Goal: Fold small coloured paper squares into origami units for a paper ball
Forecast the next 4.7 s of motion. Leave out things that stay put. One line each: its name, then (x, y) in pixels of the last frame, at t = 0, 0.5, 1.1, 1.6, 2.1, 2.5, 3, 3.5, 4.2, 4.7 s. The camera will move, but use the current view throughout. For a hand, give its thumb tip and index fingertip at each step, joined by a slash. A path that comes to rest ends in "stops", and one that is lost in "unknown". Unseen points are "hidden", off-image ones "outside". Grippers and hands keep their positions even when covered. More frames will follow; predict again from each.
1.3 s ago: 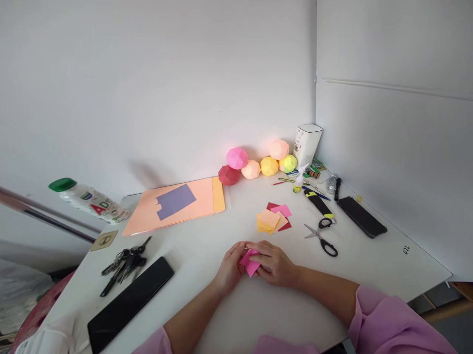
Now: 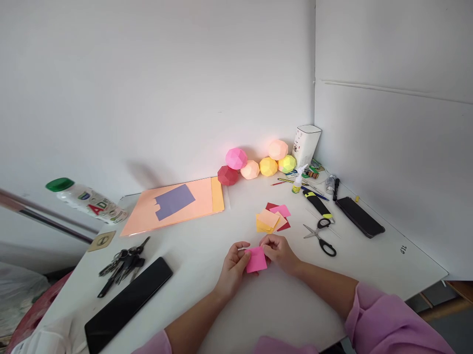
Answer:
small pink paper square: (256, 260) (254, 260) (255, 258) (255, 258) (257, 255) (253, 254) (249, 249) stops
left hand: (252, 250)/(249, 247) (249, 248)/(246, 249) (252, 249)/(255, 247) (250, 246)/(254, 253) (253, 249)/(257, 256) (248, 246)/(252, 249) (245, 241)/(249, 249) (247, 243)/(250, 251) (255, 250)/(255, 252) (255, 251)/(256, 253)
right hand: (262, 249)/(265, 251) (258, 255)/(256, 251) (258, 246)/(253, 246) (260, 249)/(262, 249) (264, 244)/(261, 246) (263, 251)/(254, 250) (258, 261)/(252, 251) (256, 254)/(255, 255) (257, 250)/(257, 253) (257, 250)/(256, 250)

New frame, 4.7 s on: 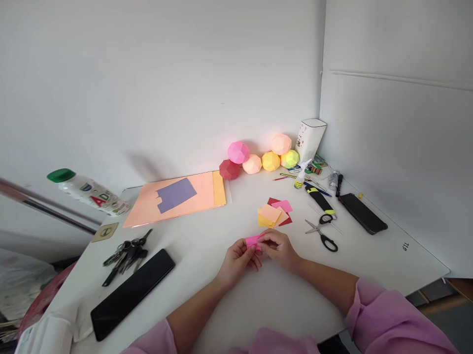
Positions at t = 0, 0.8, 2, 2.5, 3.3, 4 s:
right hand: (259, 244)/(258, 245) (260, 244)/(262, 233) (259, 242)/(261, 249) stops

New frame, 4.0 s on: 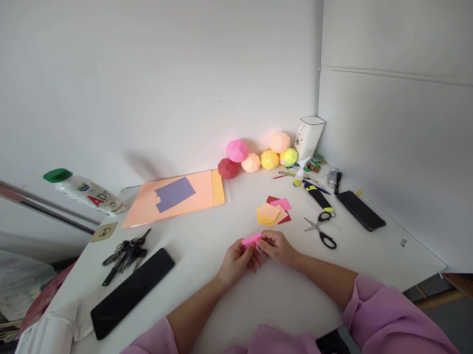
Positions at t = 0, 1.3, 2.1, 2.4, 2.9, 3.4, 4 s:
small pink paper square: (252, 240) (252, 241) (253, 235) (254, 236) (258, 242) (258, 248) (254, 245)
left hand: (257, 243)/(256, 248) (257, 246)/(254, 250) (248, 240)/(240, 238) (249, 241)/(249, 236) (254, 242)/(259, 247) (257, 244)/(257, 247) (251, 239)/(248, 245)
right hand: (258, 243)/(260, 249) (258, 246)/(261, 250) (262, 241)/(267, 239) (260, 244)/(256, 236) (257, 240)/(259, 243) (258, 240)/(255, 244) (258, 242)/(260, 246)

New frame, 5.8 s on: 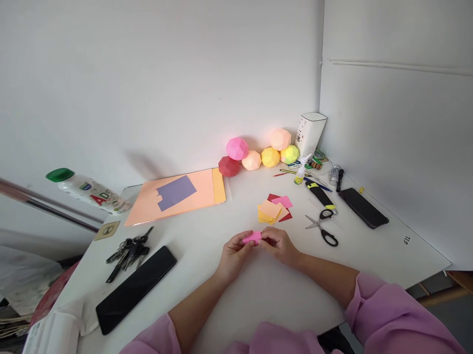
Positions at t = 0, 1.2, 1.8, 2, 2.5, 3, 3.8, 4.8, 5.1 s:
small pink paper square: (253, 238) (256, 243) (257, 245) (256, 245) (256, 243) (256, 244) (252, 237) (257, 246) (256, 243)
left hand: (253, 242)/(252, 233) (255, 246)/(258, 242) (253, 244)/(256, 245) (254, 244)/(256, 245) (253, 242)/(255, 243) (250, 240)/(249, 243) (247, 237)/(245, 232) (256, 246)/(253, 238) (254, 245)/(257, 238)

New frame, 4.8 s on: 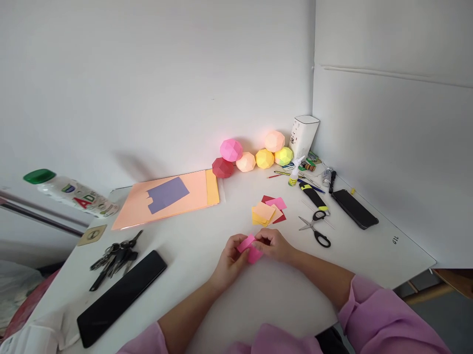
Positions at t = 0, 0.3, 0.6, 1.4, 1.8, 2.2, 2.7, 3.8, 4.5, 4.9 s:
left hand: (250, 248)/(247, 240) (248, 247)/(251, 241) (249, 251)/(255, 241) (251, 249)/(255, 241) (249, 247)/(250, 248) (249, 251)/(253, 236) (250, 251)/(252, 237) (251, 248)/(255, 246) stops

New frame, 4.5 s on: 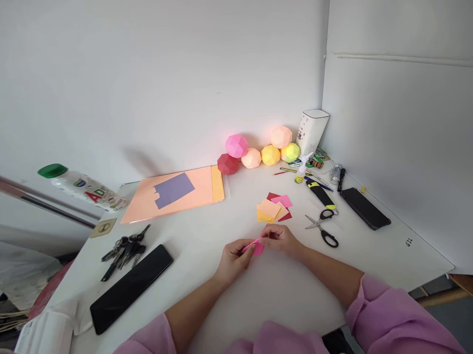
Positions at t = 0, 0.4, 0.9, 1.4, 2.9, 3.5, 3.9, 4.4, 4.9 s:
left hand: (256, 245)/(259, 247) (257, 245)/(260, 248) (258, 246)/(259, 251) (256, 243)/(255, 240) (250, 239)/(248, 244) (255, 243)/(254, 247) (245, 237)/(245, 242) (256, 245)/(252, 251) (248, 237)/(246, 244)

